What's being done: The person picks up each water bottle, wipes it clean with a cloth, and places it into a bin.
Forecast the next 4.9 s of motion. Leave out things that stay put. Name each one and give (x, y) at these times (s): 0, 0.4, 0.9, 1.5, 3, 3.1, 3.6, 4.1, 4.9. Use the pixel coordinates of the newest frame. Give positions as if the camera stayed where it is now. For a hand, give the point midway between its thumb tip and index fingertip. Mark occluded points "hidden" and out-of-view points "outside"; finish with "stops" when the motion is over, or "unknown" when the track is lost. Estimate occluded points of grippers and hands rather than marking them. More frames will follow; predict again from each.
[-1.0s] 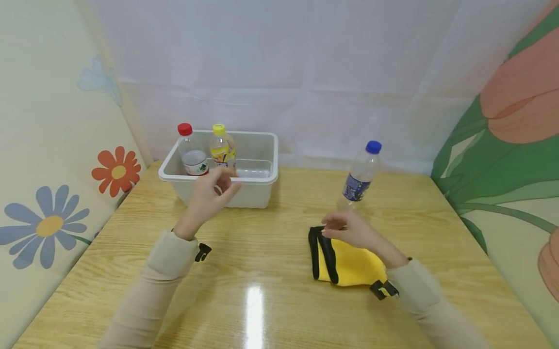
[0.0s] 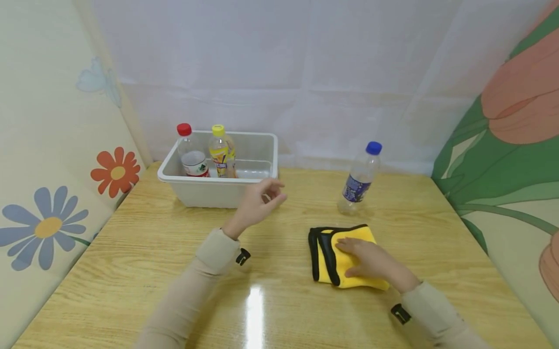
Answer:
clear Pepsi bottle with blue cap: (360, 178) (360, 178) (360, 178) (360, 178) (359, 185) (358, 185) (348, 186) (334, 190) (305, 209)
left hand: (290, 192) (312, 187) (332, 177) (351, 172) (366, 175) (366, 176) (357, 176) (340, 180) (310, 196)

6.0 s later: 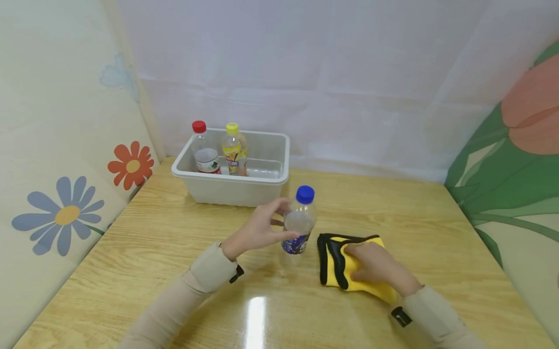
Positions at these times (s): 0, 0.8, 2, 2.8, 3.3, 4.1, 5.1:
yellow cloth with black trim: (353, 263) (358, 262) (339, 228) (328, 233) (326, 237) (324, 255) (327, 259)
right hand: (354, 265) (360, 255) (349, 220) (334, 224) (329, 229) (324, 240) (328, 246)

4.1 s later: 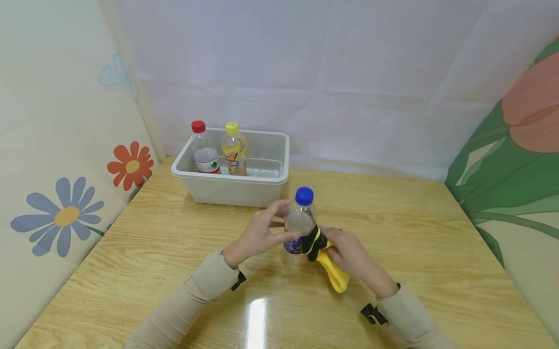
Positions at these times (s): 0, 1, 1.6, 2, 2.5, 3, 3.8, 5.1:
yellow cloth with black trim: (324, 255) (327, 259) (336, 242) (337, 232) (336, 224) (329, 219) (322, 230) (318, 254)
left hand: (298, 221) (297, 218) (299, 210) stops
right hand: (324, 240) (328, 246) (342, 232) (345, 226) (347, 222) (338, 215) (327, 226) (318, 241)

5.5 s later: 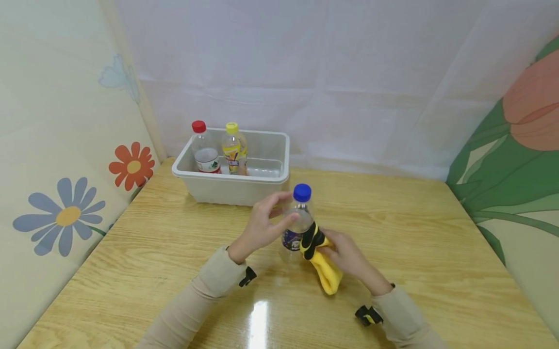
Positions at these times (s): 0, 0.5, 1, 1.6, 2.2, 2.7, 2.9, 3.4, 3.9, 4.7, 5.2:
yellow cloth with black trim: (320, 255) (333, 234) (334, 221) (333, 206) (329, 208) (327, 213) (326, 216) (324, 222) (321, 230) (319, 247) (329, 237)
right hand: (320, 242) (340, 228) (346, 221) (345, 211) (338, 208) (335, 215) (334, 217) (332, 221) (327, 226) (323, 233) (335, 231)

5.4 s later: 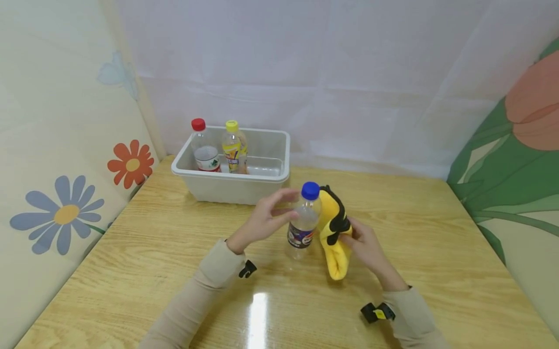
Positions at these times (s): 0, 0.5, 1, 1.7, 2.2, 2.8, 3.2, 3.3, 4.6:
yellow cloth with black trim: (334, 232) (337, 224) (339, 209) (332, 211) (328, 224) (325, 244) (324, 252) (324, 252) (335, 216)
right hand: (341, 229) (347, 226) (353, 214) (345, 212) (336, 221) (328, 231) (325, 236) (325, 237) (346, 214)

